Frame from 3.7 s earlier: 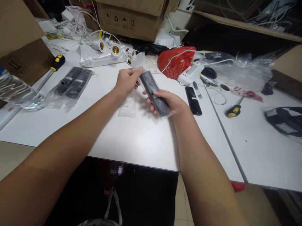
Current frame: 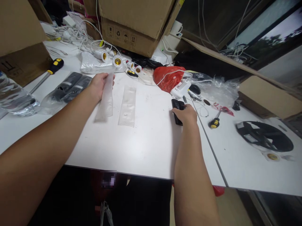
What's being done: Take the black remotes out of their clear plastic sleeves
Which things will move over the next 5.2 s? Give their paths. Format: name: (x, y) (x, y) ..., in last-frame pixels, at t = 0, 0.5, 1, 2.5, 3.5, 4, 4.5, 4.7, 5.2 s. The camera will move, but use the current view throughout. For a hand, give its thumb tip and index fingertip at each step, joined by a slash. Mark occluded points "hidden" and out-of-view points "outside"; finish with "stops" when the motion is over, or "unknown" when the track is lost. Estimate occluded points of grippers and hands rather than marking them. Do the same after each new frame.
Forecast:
clear plastic sleeve: hidden (114, 100) (128, 95) (136, 97) (136, 100) (135, 100) (134, 99) (134, 98) (130, 101)
right hand: (173, 111)/(182, 107) (138, 97)/(138, 99) (138, 105)/(141, 101) (161, 98)/(160, 99) (161, 99)/(160, 99) (160, 99)/(158, 99) (158, 99)/(157, 99) (158, 98)/(159, 99) (148, 107)/(146, 102)

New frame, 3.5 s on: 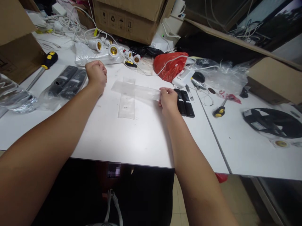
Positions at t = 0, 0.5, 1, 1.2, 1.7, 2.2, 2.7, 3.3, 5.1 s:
clear plastic sleeve: (136, 92) (135, 92) (134, 91) (133, 90) (128, 92) (132, 86) (129, 93) (128, 106) (128, 106)
black remote control: (75, 83) (75, 83) (75, 83) (75, 83) (75, 83) (75, 83) (75, 83) (75, 83) (135, 95)
clear plastic sleeve: (72, 88) (72, 88) (72, 88) (72, 88) (72, 88) (72, 88) (72, 88) (72, 88) (138, 101)
right hand: (161, 89)/(160, 89) (161, 89)/(159, 89) (158, 89)/(158, 89) (159, 88)/(160, 89) (148, 98)/(146, 92) (149, 90)/(148, 87) (142, 104)/(143, 102) (137, 110)/(140, 110) (137, 98)/(140, 101)

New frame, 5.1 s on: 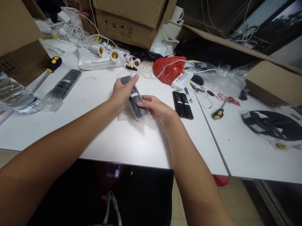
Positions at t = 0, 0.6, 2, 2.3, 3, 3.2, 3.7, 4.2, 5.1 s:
black remote control: (134, 97) (140, 94) (141, 99) (142, 100) (140, 96) (143, 96) (140, 95) (142, 96) (158, 90)
clear plastic sleeve: (137, 103) (143, 100) (143, 102) (142, 99) (134, 86) (132, 80) (128, 76) (125, 68) (106, 77)
left hand: (136, 73)/(130, 80) (128, 68)/(127, 81) (133, 69)/(133, 79) unknown
right hand: (136, 101)/(139, 103) (145, 99)/(141, 98) (144, 104)/(135, 108) (142, 106)/(135, 109) (142, 103)/(137, 104) (142, 102)/(140, 102) (142, 102)/(139, 103) (136, 106)/(143, 105) (156, 98)/(160, 88)

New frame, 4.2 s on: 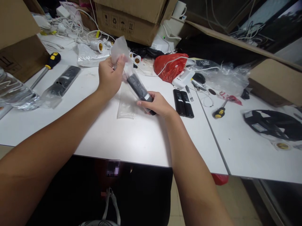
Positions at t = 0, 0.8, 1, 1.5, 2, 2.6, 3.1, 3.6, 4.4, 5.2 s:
black remote control: (142, 94) (158, 88) (159, 88) (165, 92) (168, 92) (170, 92) (170, 92) (170, 92) (173, 104) (172, 104)
clear plastic sleeve: (125, 64) (106, 74) (103, 75) (105, 76) (106, 76) (107, 76) stops
right hand: (136, 103)/(143, 103) (157, 96)/(161, 86) (158, 96)/(163, 85) (165, 98)/(163, 93) (166, 99)/(168, 93) (168, 99)/(170, 93) (168, 99)/(170, 93) (167, 99)/(165, 94) (167, 92)/(169, 87) (167, 86)/(170, 79)

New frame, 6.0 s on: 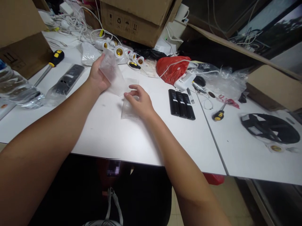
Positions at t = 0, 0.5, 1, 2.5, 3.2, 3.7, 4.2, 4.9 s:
clear plastic sleeve: (114, 74) (127, 72) (128, 79) (129, 89) (139, 90) (141, 83) (135, 95) (131, 97)
left hand: (106, 54)/(109, 55) (111, 48)/(123, 50) (110, 60)/(111, 60) (108, 63)/(107, 73) (135, 82)/(135, 74) (128, 77)/(128, 73) (127, 80)/(129, 79) (125, 83)/(127, 81)
right hand: (124, 93)/(127, 88) (128, 85)/(135, 72) (145, 84)/(148, 92) (154, 89)/(156, 93) (154, 88)/(155, 90) (156, 90)/(159, 89) (138, 98)/(136, 99) (135, 110)/(134, 117)

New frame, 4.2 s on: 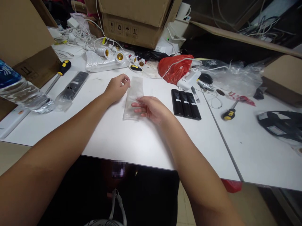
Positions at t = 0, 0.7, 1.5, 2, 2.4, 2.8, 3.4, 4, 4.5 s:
clear plastic sleeve: (134, 97) (127, 98) (131, 103) hidden hidden hidden hidden hidden (139, 100)
left hand: (128, 83)/(130, 82) (126, 86)/(128, 84) (133, 92)/(135, 82) (138, 85)/(141, 79) (143, 89)/(143, 82) (144, 91)/(144, 82) (144, 91)/(144, 82) (144, 92)/(143, 81) (146, 94)/(143, 81)
right hand: (138, 100)/(136, 101) (135, 112)/(135, 119) (137, 94)/(140, 89) (123, 107)/(124, 103) (112, 120)/(119, 103) (122, 104)/(130, 94) (118, 112)/(130, 97) (116, 111)/(127, 99) (116, 115)/(128, 102)

